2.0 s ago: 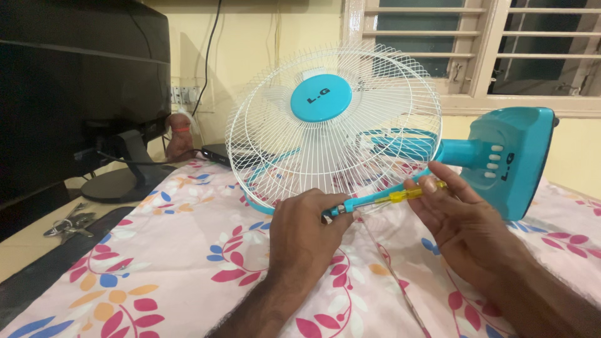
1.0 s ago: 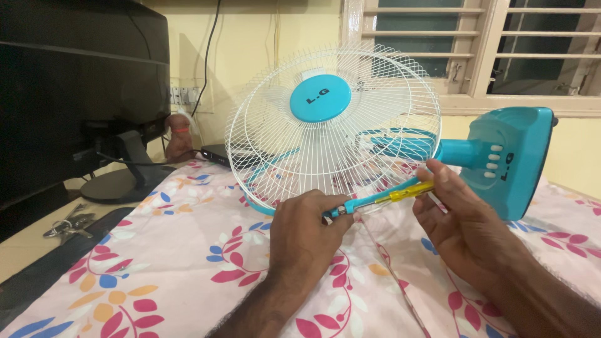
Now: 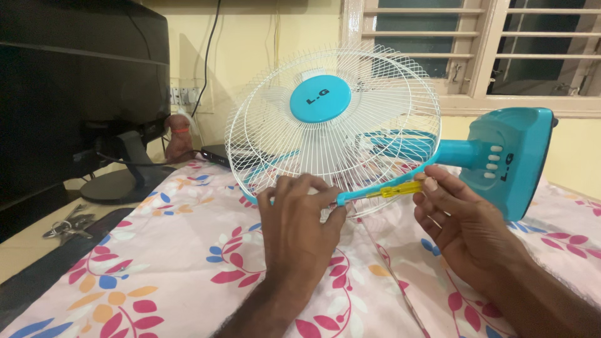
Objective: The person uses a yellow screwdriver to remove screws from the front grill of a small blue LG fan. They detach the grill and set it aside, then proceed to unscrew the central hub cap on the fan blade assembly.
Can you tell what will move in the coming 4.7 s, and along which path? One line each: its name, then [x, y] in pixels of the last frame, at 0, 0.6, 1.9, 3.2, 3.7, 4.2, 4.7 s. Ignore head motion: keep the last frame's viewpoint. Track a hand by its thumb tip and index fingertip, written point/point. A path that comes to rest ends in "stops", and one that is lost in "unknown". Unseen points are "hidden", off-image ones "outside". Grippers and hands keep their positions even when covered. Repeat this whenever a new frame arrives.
small metal screw: [336, 208] [332, 204] [327, 198] [326, 200] [328, 200] stops
right hand: [432, 185]/[426, 174] [434, 188]/[428, 176] [427, 182]/[412, 178] [425, 192]/[418, 173] [427, 189]/[420, 180] [425, 187]/[416, 178] [425, 186]/[413, 181]

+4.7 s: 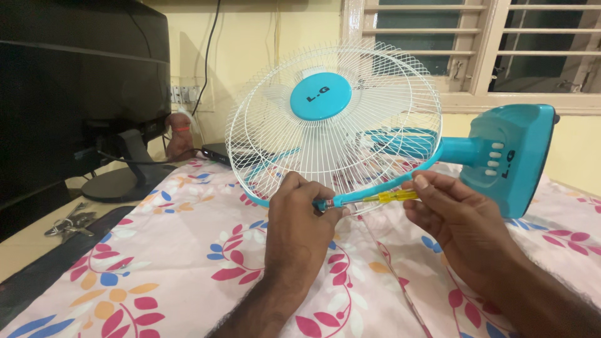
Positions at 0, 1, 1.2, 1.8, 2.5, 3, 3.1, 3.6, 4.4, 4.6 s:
yellow screwdriver: [385, 197] [422, 205] [438, 246] [426, 261] [415, 269] [412, 282] [412, 278] [389, 267] [382, 272] [382, 269]
blue plastic grill rim band: [351, 197] [352, 196] [356, 195] [371, 200] [372, 195] [374, 195] [374, 195] [357, 192] stops
white wire front grill with blue LG badge: [329, 120] [329, 120] [329, 120] [323, 129] stops
left hand: [346, 212]/[333, 200] [347, 210]/[333, 197] [350, 213]/[335, 187] [350, 215]/[349, 193] [356, 214]/[356, 190] [352, 210]/[356, 185] [352, 211]/[356, 187] [334, 202]/[331, 197] [329, 203]/[330, 203] [327, 199]/[328, 206]
right hand: [425, 186]/[413, 181] [447, 189]/[431, 184] [418, 187]/[415, 195] [386, 195]/[383, 210] [374, 208]/[378, 207] [369, 201]/[367, 213] [369, 203]/[363, 211] [354, 198]/[355, 206] [346, 204]/[354, 207] [350, 201]/[357, 206]

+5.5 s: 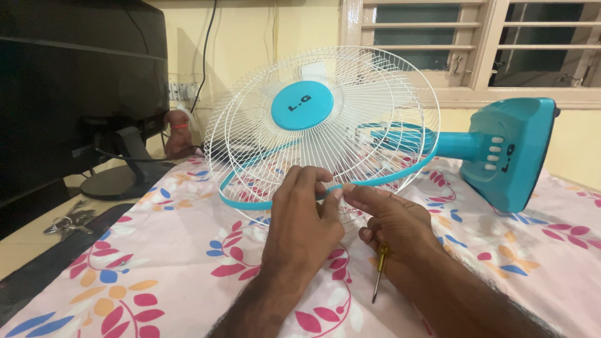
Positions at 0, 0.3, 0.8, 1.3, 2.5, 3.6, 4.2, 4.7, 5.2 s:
yellow screwdriver: [381, 262] [381, 261] [380, 262] [382, 262] [384, 263] [380, 264] [393, 236] [413, 242] [402, 204]
left hand: [329, 193]/[325, 181] [323, 195]/[325, 182] [332, 192]/[324, 188] [327, 197]/[325, 188] [335, 197]/[328, 193] [323, 197]/[315, 189] [326, 195]/[320, 174] [338, 191]/[333, 179] [326, 188]/[325, 180]
right hand: [350, 190]/[352, 199] [351, 190]/[352, 198] [351, 191]/[353, 196] [352, 190]/[353, 198] [353, 190]/[356, 197] [354, 195]/[357, 195] [349, 188]/[346, 166] [358, 191]/[351, 170] [353, 201]/[345, 180]

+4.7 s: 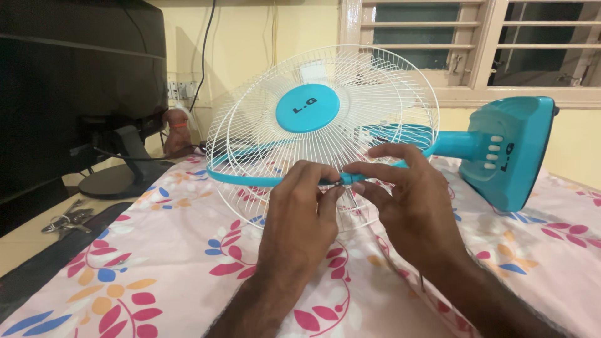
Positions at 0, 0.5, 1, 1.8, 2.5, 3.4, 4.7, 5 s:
yellow screwdriver: [413, 239] [402, 201] [403, 200] [402, 201] [383, 177] [394, 203] stops
blue plastic grill rim band: [358, 177] [355, 187] [357, 188] [353, 191] [342, 181] [346, 191] stops
left hand: [338, 188]/[333, 176] [326, 185]/[325, 178] [327, 193]/[327, 169] [329, 187]/[328, 176] [318, 177]/[318, 173] [315, 201]/[325, 168] [326, 178]/[311, 197] [326, 174]/[328, 199]
right hand: [358, 188]/[352, 168] [353, 198]/[345, 178] [353, 199]/[348, 183] [360, 194]/[348, 182] [336, 184]/[330, 177] [352, 196]/[335, 178] [352, 196]/[338, 182] [350, 195]/[336, 183]

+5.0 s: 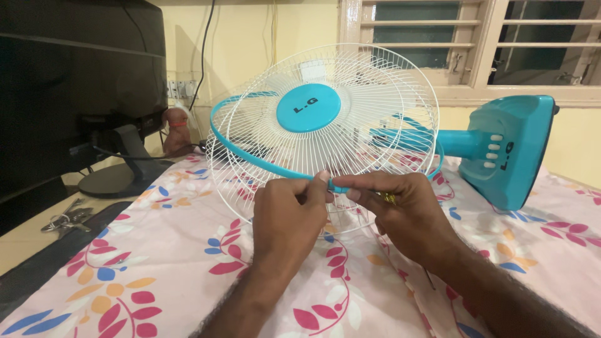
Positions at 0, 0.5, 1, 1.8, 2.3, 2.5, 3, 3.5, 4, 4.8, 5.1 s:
yellow screwdriver: [392, 200] [390, 202] [389, 202] [387, 203] [389, 204] [391, 199] [419, 198] [405, 201] [418, 195] [413, 198] [423, 191]
blue plastic grill rim band: [343, 190] [341, 192] [341, 192] [338, 195] [340, 195] [353, 187] [356, 193] [359, 197] [348, 207] [309, 195] [310, 197]
left hand: [325, 172]/[327, 197] [325, 175]/[328, 212] [315, 199]/[318, 217] [213, 222]/[211, 220] [321, 217]/[322, 190] [330, 203]/[329, 186] [331, 200]/[331, 187] [350, 207]/[342, 204] [360, 217]/[348, 193] [381, 207]/[375, 204] [364, 192]/[361, 188]
right hand: [350, 193]/[336, 181] [348, 198]/[334, 185] [348, 198]/[335, 187] [348, 201]/[333, 189] [349, 200]/[336, 188] [352, 198]/[344, 163] [363, 204]/[370, 189] [361, 210]/[355, 186] [373, 204]/[372, 170] [379, 203]/[374, 177] [375, 199]/[382, 166]

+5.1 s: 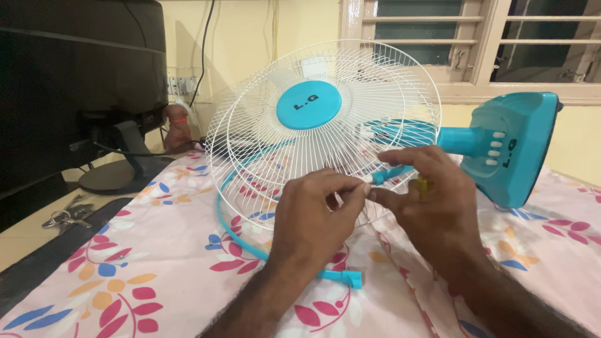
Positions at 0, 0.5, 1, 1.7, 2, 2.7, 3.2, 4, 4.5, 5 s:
yellow screwdriver: [424, 187] hidden hidden hidden [444, 161] [391, 191] [393, 191] [401, 186] [396, 184] [394, 189]
small metal screw: [369, 186] [371, 186] [365, 179] [382, 164] [390, 158] [334, 183] [333, 184] [343, 174] [345, 164] [345, 169]
left hand: [364, 188]/[361, 184] [363, 188]/[358, 185] [359, 187]/[354, 183] [356, 204]/[369, 178] [366, 199]/[369, 182] [211, 227]/[201, 214] [216, 243]/[209, 240] [253, 185]/[261, 181] [339, 173]/[340, 167] [332, 171]/[337, 165]
right hand: [375, 195]/[383, 162] [377, 191]/[380, 171] [386, 184]/[384, 176] [392, 179]/[387, 166] [407, 162]/[407, 156] [349, 186]/[347, 175] [349, 186]/[345, 176] [355, 175]/[351, 166] [357, 168]/[355, 161] [358, 174]/[356, 164]

